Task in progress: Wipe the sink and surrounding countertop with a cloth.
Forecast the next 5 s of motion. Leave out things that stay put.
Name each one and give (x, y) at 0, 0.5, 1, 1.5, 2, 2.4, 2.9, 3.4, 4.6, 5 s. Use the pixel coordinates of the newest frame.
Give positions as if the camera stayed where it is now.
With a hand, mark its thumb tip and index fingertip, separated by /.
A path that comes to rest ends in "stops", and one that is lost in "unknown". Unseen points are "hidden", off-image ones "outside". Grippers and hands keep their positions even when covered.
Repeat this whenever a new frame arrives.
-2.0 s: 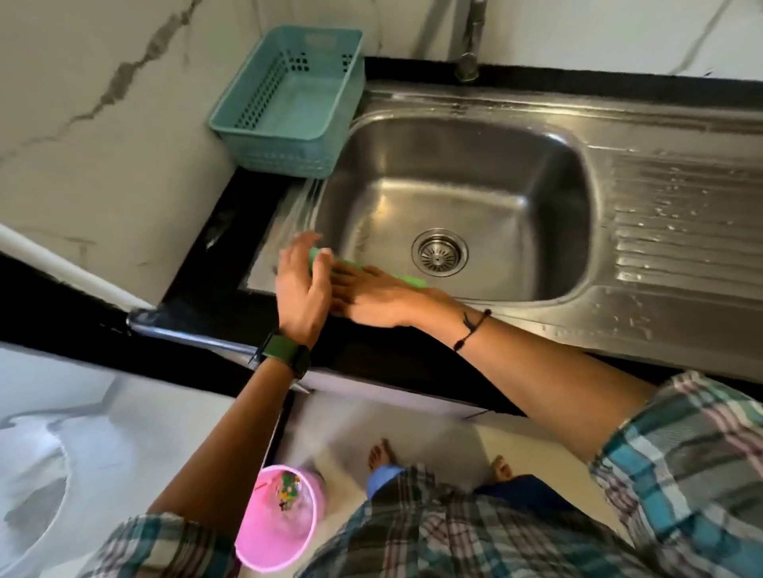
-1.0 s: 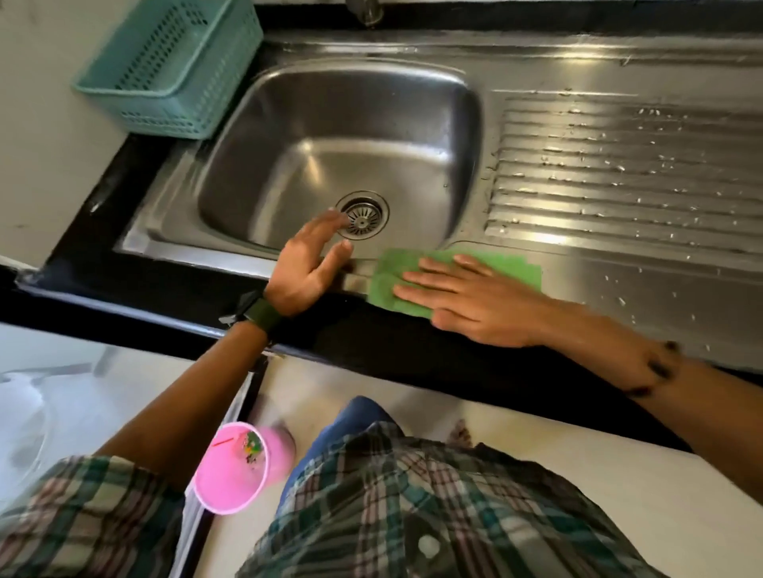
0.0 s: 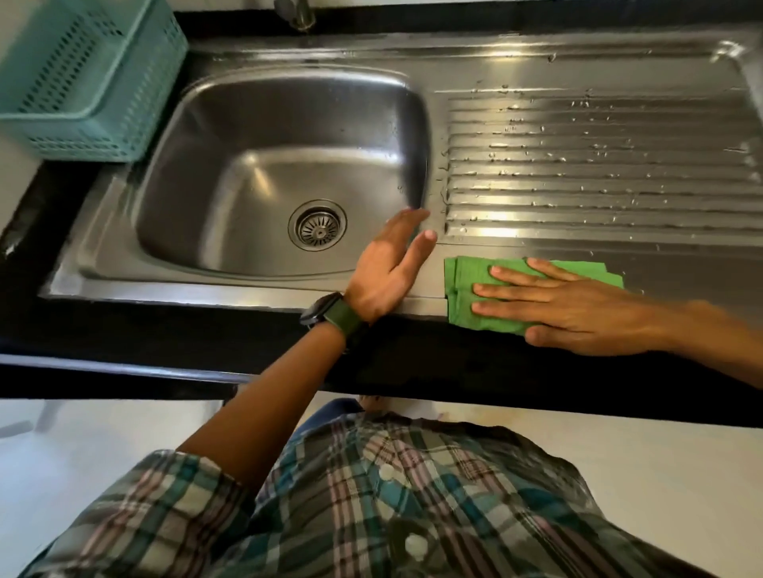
green cleaning cloth: (525, 292) (465, 282) (577, 278) (478, 238) (517, 255) (501, 210) (617, 233) (514, 230) (758, 245) (728, 241)
left hand: (430, 231)/(430, 216) (406, 222)/(400, 197) (414, 219)/(409, 194) (415, 225)/(408, 199) (427, 215)/(417, 198) (482, 188)/(477, 165) (500, 208)/(492, 179) (500, 209)/(501, 167) (573, 261)/(596, 218) (631, 232)/(645, 196)
right hand: (523, 335)/(475, 302) (451, 319)/(412, 291) (569, 311)/(516, 286) (448, 268)/(427, 234) (507, 281)/(471, 256) (457, 223)/(449, 182) (602, 247)/(607, 203) (468, 253)/(473, 210) (723, 198)/outside (678, 192)/(745, 204)

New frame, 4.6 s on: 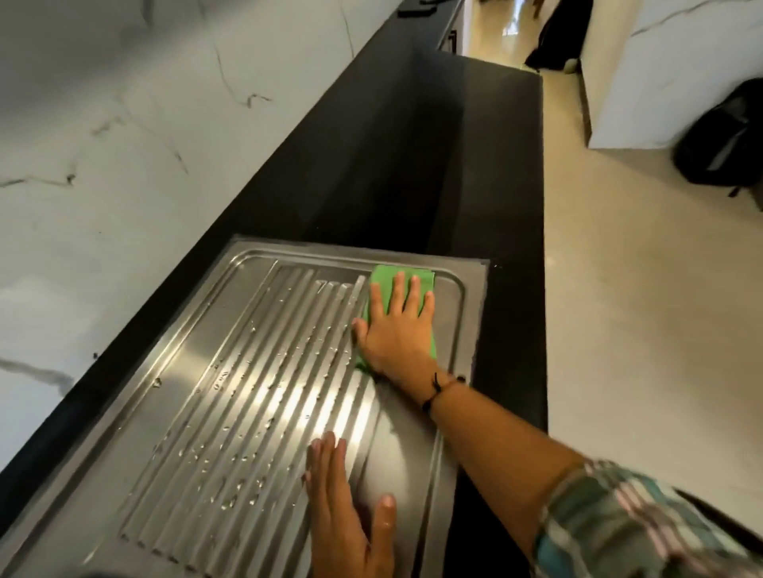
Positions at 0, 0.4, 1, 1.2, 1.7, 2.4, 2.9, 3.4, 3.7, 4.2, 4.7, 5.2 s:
green cleaning cloth: (399, 307) (393, 328) (401, 300) (400, 326) (416, 293) (427, 374) (454, 271) (435, 342) (440, 262) (353, 253) (393, 280) (332, 277)
left hand: (387, 489)/(344, 431) (383, 454)/(342, 394) (371, 423)/(340, 379) (383, 431)/(348, 368) (405, 355)/(371, 315) (398, 351)/(380, 317) (399, 350)/(382, 318) (400, 350)/(380, 317) (404, 344)/(375, 316) (389, 276)/(353, 272) (357, 324)/(314, 334) (350, 331)/(310, 337)
right hand: (357, 316)/(377, 279) (343, 350)/(367, 305) (357, 307)/(379, 272) (351, 354)/(372, 309) (378, 313)/(388, 274) (400, 413)/(393, 365) (438, 290)/(434, 265) (412, 375)/(404, 332) (421, 279)/(413, 244) (355, 275)/(328, 261) (396, 298)/(362, 289) (334, 290)/(308, 284)

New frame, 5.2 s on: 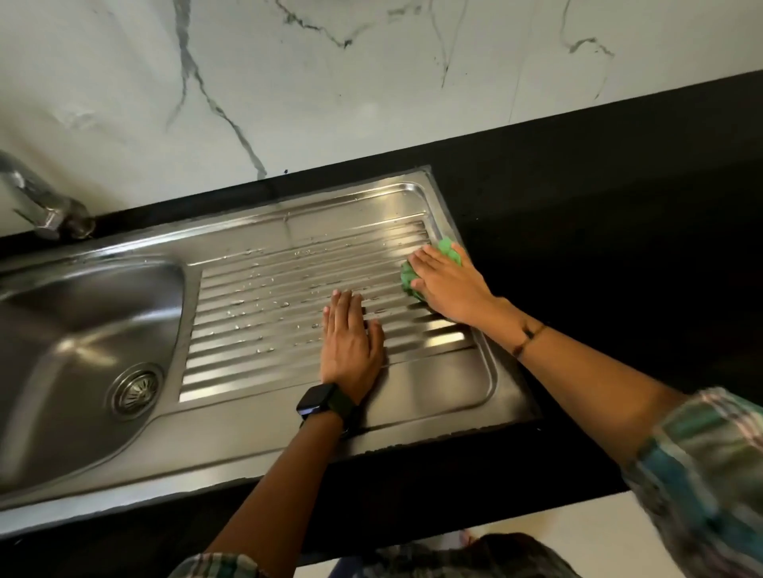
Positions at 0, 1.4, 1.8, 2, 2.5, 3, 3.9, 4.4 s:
green cleaning cloth: (429, 268) (432, 320) (363, 336) (208, 365) (355, 341) (173, 360) (346, 327) (292, 329)
left hand: (372, 317)/(355, 290) (186, 361)/(192, 347) (166, 361)/(181, 336) (164, 357)/(181, 336) (146, 360)/(174, 338) (148, 365)/(149, 338) (167, 345)/(172, 326) (156, 349)/(157, 329)
right hand: (414, 279)/(411, 254) (448, 342)/(435, 319) (368, 350)/(364, 338) (216, 383)/(212, 366) (363, 358)/(356, 334) (175, 389)/(172, 370) (356, 347)/(349, 322) (192, 372)/(190, 360)

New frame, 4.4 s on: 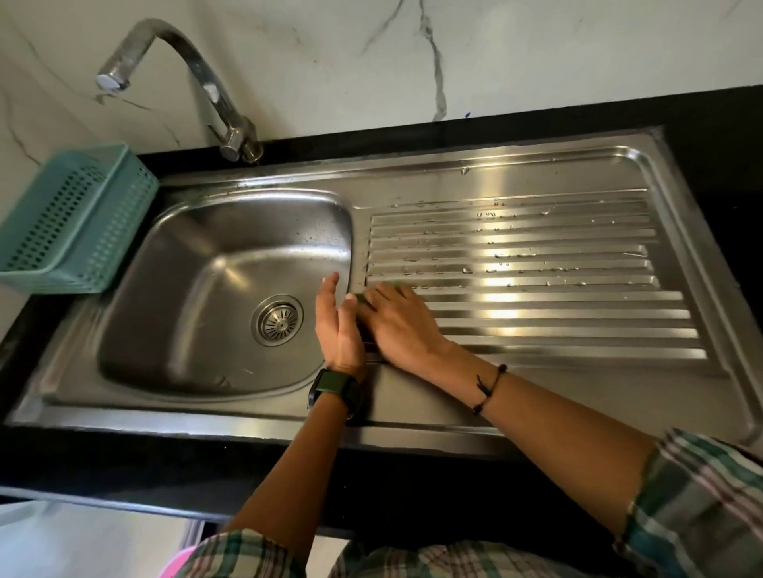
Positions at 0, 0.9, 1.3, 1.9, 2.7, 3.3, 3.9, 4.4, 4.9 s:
green cleaning cloth: (477, 300) (374, 284) (473, 292) (375, 272) (445, 268) (487, 247) (394, 235) (539, 227) (399, 224)
left hand: (350, 296)/(340, 273) (334, 279)/(335, 262) (348, 278)/(347, 261) (347, 275)/(344, 259) (350, 255)/(349, 240) (357, 252)/(350, 234) (363, 235)/(352, 217) (368, 231)/(357, 213) (371, 228)/(358, 211)
right hand: (371, 324)/(366, 310) (346, 306)/(352, 299) (486, 318)/(480, 288) (349, 294)/(351, 280) (431, 288)/(432, 264) (507, 271)/(493, 241) (356, 266)/(344, 236) (550, 251)/(530, 214) (377, 249)/(369, 207)

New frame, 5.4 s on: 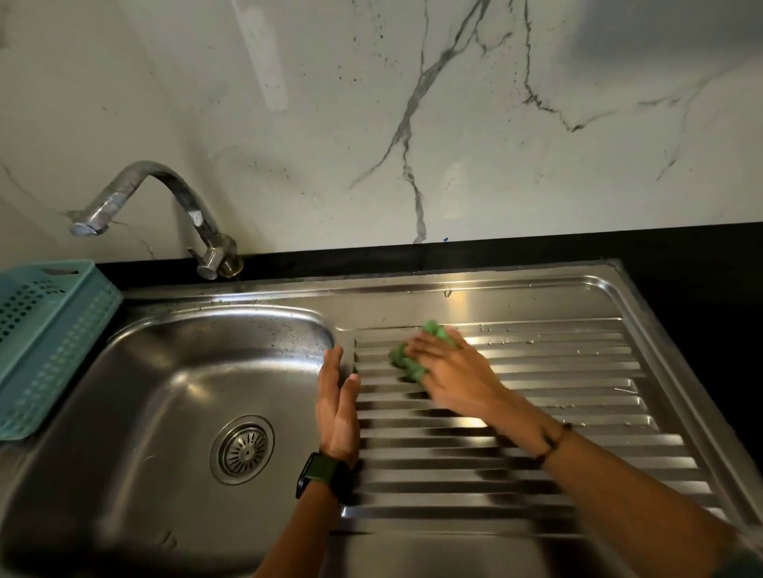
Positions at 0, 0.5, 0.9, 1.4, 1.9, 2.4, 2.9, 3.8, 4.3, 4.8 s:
green cleaning cloth: (420, 350) (450, 348) (380, 341) (532, 336) (407, 326) (601, 335) (411, 343) (482, 363) (628, 366) (577, 385)
left hand: (358, 374)/(341, 343) (367, 368)/(352, 339) (369, 357)/(359, 326) (386, 339)/(373, 315) (386, 342)/(372, 318) (379, 342)/(372, 318) (384, 343)/(376, 317) (438, 368)/(446, 338) (444, 374)/(451, 341) (458, 371)/(456, 348)
right hand: (415, 370)/(403, 345) (423, 365)/(420, 330) (369, 366)/(364, 335) (499, 339)/(508, 314) (378, 368)/(372, 330) (578, 337)/(583, 316) (366, 375)/(364, 338) (446, 390)/(441, 350) (606, 377)/(610, 351) (559, 404)/(559, 368)

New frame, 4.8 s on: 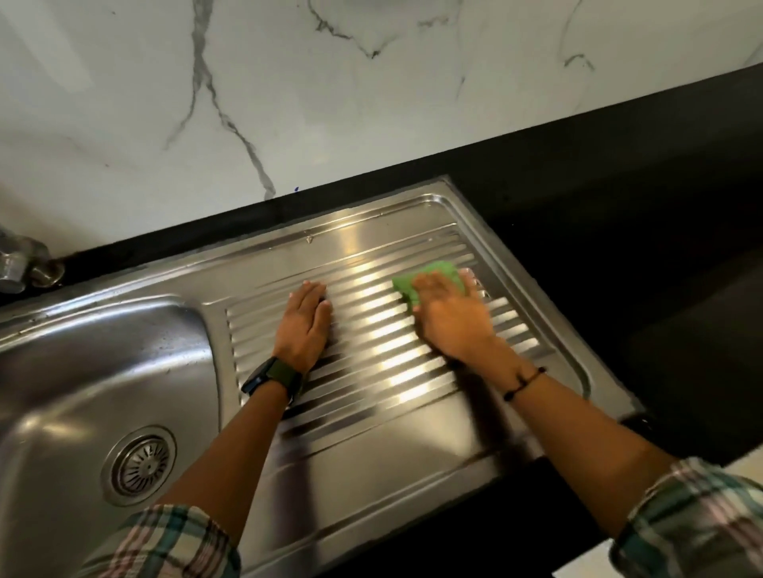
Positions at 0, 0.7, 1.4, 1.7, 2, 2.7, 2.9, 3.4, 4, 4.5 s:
green cleaning cloth: (429, 284) (432, 297) (416, 324) (494, 308) (368, 350) (431, 255) (426, 237) (396, 225) (282, 253) (418, 199)
left hand: (327, 302)/(325, 286) (333, 309)/(325, 289) (343, 313)/(332, 286) (342, 317)/(333, 290) (329, 311)/(324, 291) (323, 289)/(307, 268) (310, 283)/(295, 262) (308, 279)/(289, 260) (270, 265)/(244, 250) (281, 264)/(256, 250)
right hand: (419, 304)/(414, 275) (420, 320)/(417, 291) (401, 350)/(399, 316) (467, 320)/(471, 308) (339, 381)/(333, 344) (406, 269)/(414, 244) (424, 242)/(426, 227) (398, 232)/(396, 215) (260, 286)/(242, 254) (401, 209)/(409, 190)

